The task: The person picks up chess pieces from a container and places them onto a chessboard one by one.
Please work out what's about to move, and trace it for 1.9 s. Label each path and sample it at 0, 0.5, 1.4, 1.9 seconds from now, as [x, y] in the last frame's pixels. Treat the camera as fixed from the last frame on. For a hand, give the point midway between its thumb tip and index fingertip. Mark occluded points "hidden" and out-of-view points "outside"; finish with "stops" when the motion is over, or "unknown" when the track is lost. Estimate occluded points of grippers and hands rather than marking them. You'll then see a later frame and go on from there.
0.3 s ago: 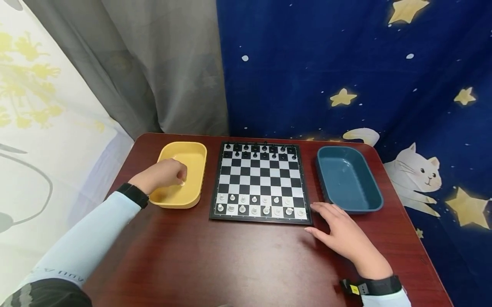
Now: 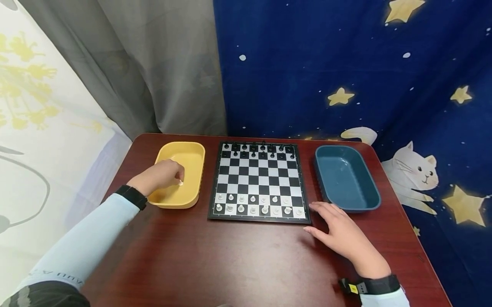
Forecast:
white chess pawn: [181, 182] [192, 166] [293, 193] hidden
left hand: [183, 182] [196, 166] [295, 193] [303, 199]

